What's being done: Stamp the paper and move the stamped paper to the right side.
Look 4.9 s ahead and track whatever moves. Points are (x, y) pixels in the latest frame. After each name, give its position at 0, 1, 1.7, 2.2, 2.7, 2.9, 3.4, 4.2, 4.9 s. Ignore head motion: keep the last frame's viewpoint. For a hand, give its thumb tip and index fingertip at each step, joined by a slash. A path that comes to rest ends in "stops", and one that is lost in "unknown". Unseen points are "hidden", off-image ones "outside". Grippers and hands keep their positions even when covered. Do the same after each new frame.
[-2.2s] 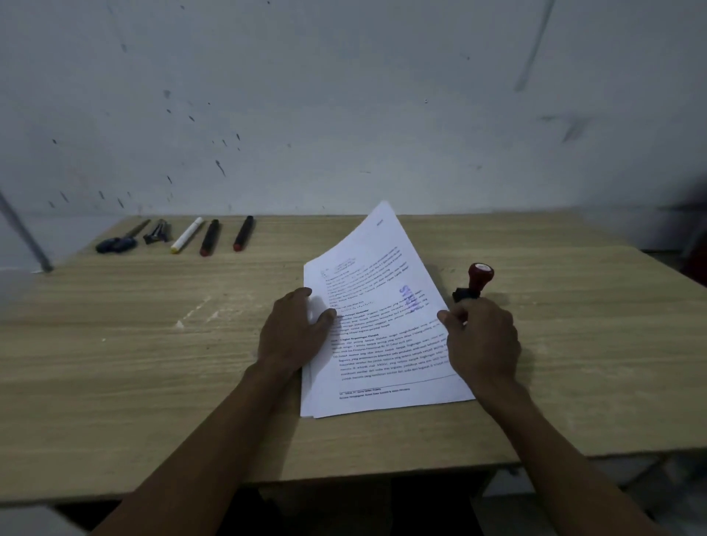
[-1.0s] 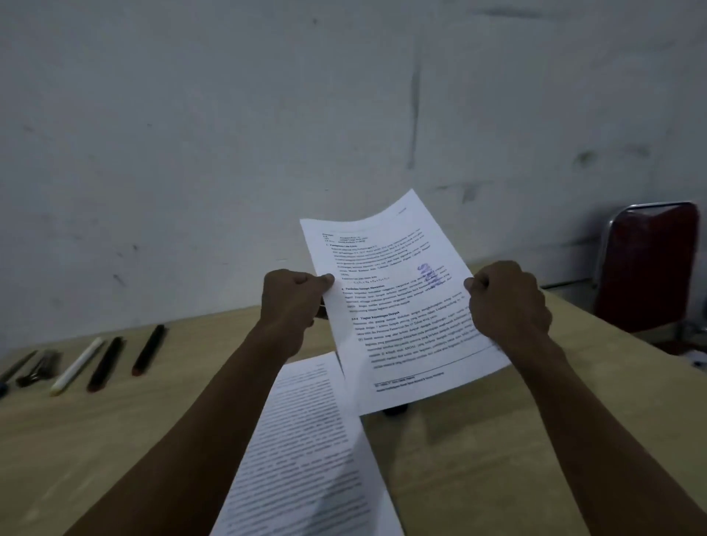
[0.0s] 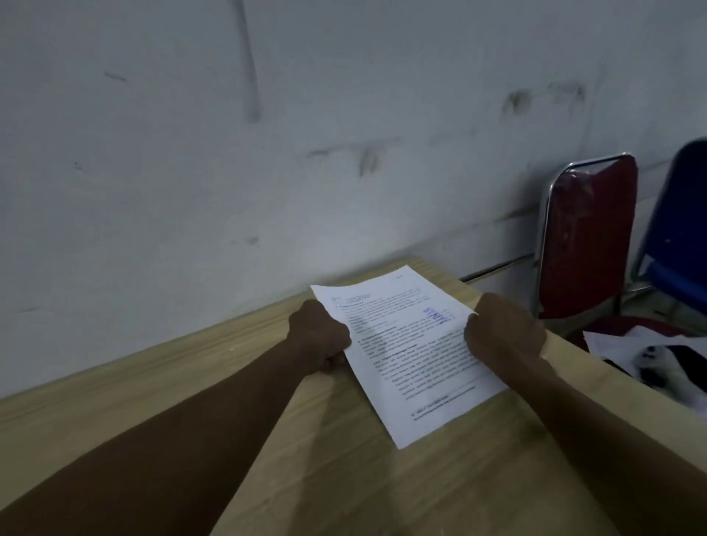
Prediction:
printed sheet with bold headings: (409, 348) (416, 332) (423, 314) stops
left hand: (342, 342)/(338, 337) (392, 346)/(357, 311) (335, 321)/(320, 304) outside outside outside outside outside outside
right hand: (475, 315)/(480, 312) (400, 343)/(419, 314) (360, 355)/(375, 327) outside/(176, 513) outside outside outside outside outside

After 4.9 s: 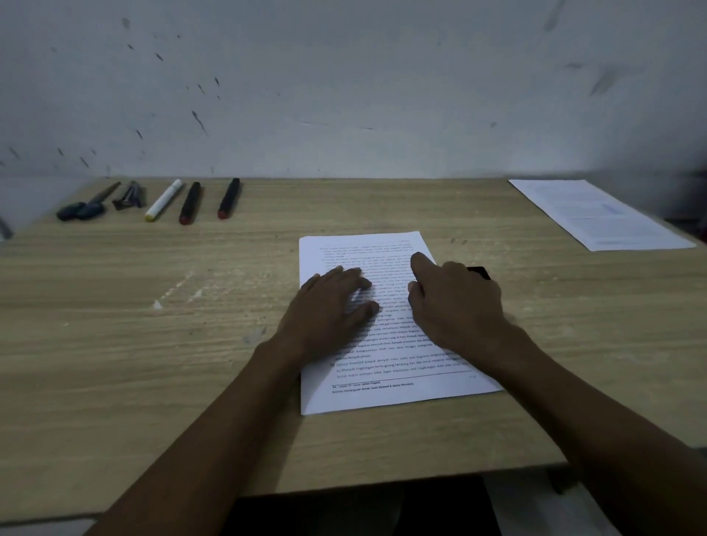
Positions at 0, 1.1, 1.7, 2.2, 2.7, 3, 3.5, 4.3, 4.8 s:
stamp with red handle: hidden (501, 254) (484, 265) (486, 263) (481, 253) stops
printed sheet with dense text: (387, 318) (387, 318) (387, 318) (387, 318) (387, 318) (387, 318) (387, 318) (383, 312) (388, 295)
left hand: (376, 302)/(369, 282) (362, 265)/(355, 248) (312, 258)/(310, 259) (310, 259)/(308, 261) (311, 262)/(306, 260) (310, 263)/(305, 263) (310, 263)/(302, 265) (319, 280)/(305, 277) (309, 265)/(304, 285)
right hand: (414, 277)/(424, 277) (485, 239)/(503, 235) (470, 250)/(486, 243) (473, 247)/(488, 240) (466, 271)/(503, 213) (459, 269)/(496, 229) (463, 287)/(482, 284) (445, 301)/(454, 311) (461, 279)/(459, 281)

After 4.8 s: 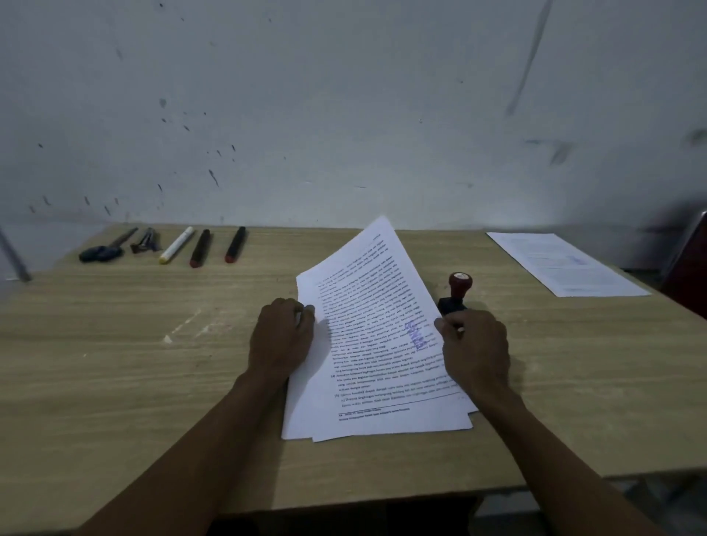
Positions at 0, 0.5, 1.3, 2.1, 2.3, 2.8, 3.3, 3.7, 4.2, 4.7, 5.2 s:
stamp with red handle: (457, 294) (457, 294) (457, 294) (457, 294) (457, 294) (457, 294) (457, 294) (457, 294) (457, 294) (463, 296) (422, 308)
printed sheet with dense text: (378, 334) (380, 260) (540, 242) (562, 267) stops
left hand: (307, 304)/(301, 322) (308, 266)/(314, 268) (497, 207)/(484, 197) (527, 255)/(524, 250) (528, 256)/(522, 248) (547, 269)/(542, 253) (553, 270)/(542, 257) (556, 252)/(547, 247) (514, 209)/(503, 204) (405, 248)/(400, 244) (362, 333)/(351, 303)
right hand: (440, 318)/(439, 321) (454, 264)/(446, 273) (599, 235)/(602, 233) (606, 266)/(614, 266) (604, 264)/(613, 264) (601, 261)/(613, 260) (598, 260)/(609, 258) (588, 251)/(602, 246) (503, 236)/(502, 239) (449, 287)/(465, 279) (416, 293)/(426, 290)

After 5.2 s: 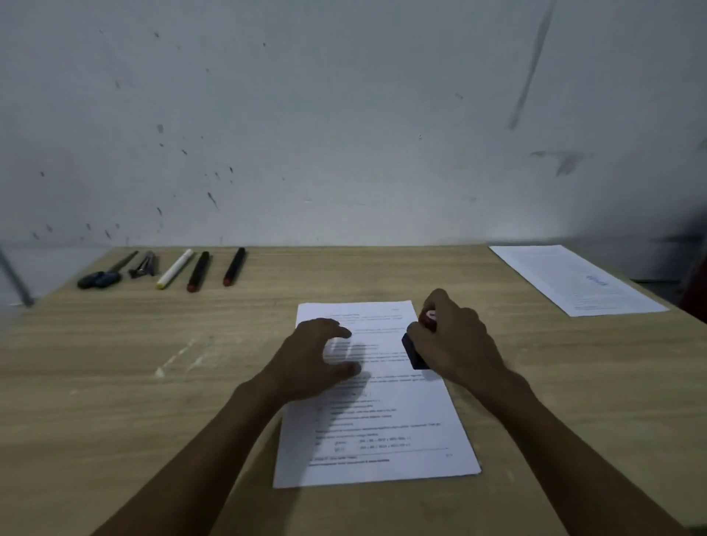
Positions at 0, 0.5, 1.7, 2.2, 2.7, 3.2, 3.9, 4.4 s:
stamp with red handle: (421, 340) (404, 366) hidden (442, 337) (464, 326) (459, 325) stops
left hand: (359, 366)/(348, 333) (358, 380)/(349, 344) (357, 382)/(348, 346) (361, 373)/(351, 335) (348, 342)/(340, 318) (340, 346)/(332, 323) (328, 365)/(314, 346) (327, 364)/(313, 345)
right hand: (414, 324)/(424, 321) (401, 356)/(411, 354) (396, 350)/(408, 347) (434, 326)/(443, 315) (462, 318)/(463, 310) (446, 315)/(459, 301) (407, 378)/(442, 383) (419, 373)/(429, 371)

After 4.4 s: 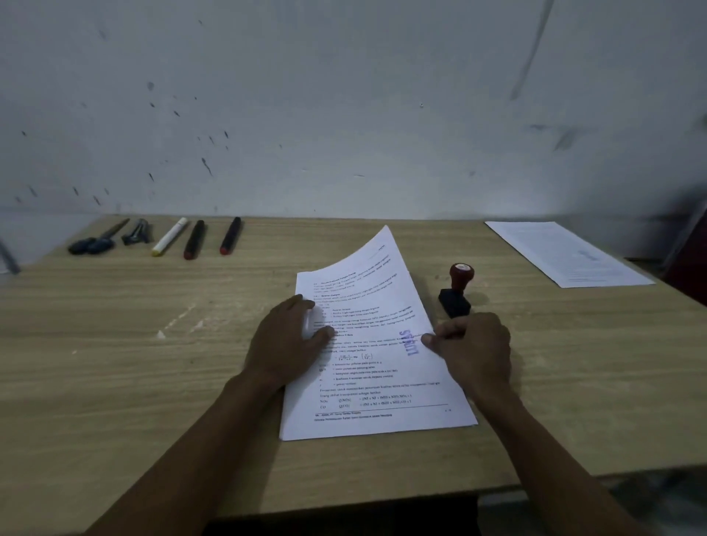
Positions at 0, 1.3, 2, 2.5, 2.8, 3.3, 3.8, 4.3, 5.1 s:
stamp with red handle: (457, 290) (457, 290) (457, 290) (457, 290) (457, 290) (457, 290) (457, 290) (457, 290) (442, 281)
printed sheet with formulas: (370, 340) (541, 257) (560, 266) (553, 263) (550, 267) (556, 263) (569, 253) stops
left hand: (330, 326)/(315, 308) (504, 195)/(484, 203) (518, 233)/(519, 228) (519, 234)/(517, 226) (518, 238)/(509, 233) (530, 236)/(524, 232) (533, 213)/(523, 214) (430, 227)/(427, 225) (377, 325)/(372, 299)
right hand: (420, 334)/(430, 332) (624, 236)/(622, 253) (615, 254)/(625, 252) (607, 247)/(615, 246) (603, 250)/(614, 248) (603, 245)/(614, 241) (560, 246)/(567, 242) (458, 263)/(477, 253) (435, 270)/(451, 265)

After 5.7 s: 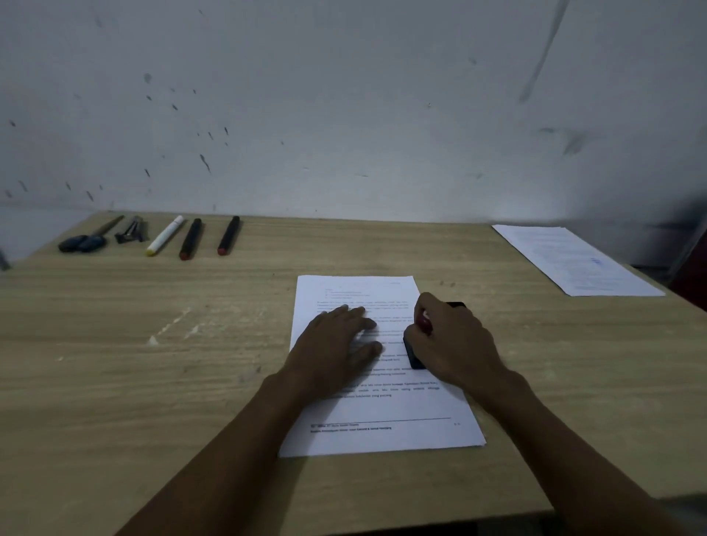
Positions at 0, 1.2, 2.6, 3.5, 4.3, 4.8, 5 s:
stamp with red handle: (419, 340) (413, 347) (470, 300) (472, 288) stops
printed sheet with short paragraphs: (374, 360) (374, 360) (374, 360) (374, 360) (368, 355) (367, 320) (372, 295)
left hand: (379, 344)/(375, 321) (378, 347)/(372, 324) (384, 304)/(379, 287) (352, 313)/(347, 294) (327, 333)/(315, 320) (300, 297)/(284, 287) (310, 272)/(310, 271)
right hand: (412, 323)/(424, 328) (406, 326)/(420, 330) (457, 292)/(470, 284) (451, 307)/(483, 302) (425, 337)/(434, 336) (443, 303)/(434, 310) (457, 281)/(453, 296)

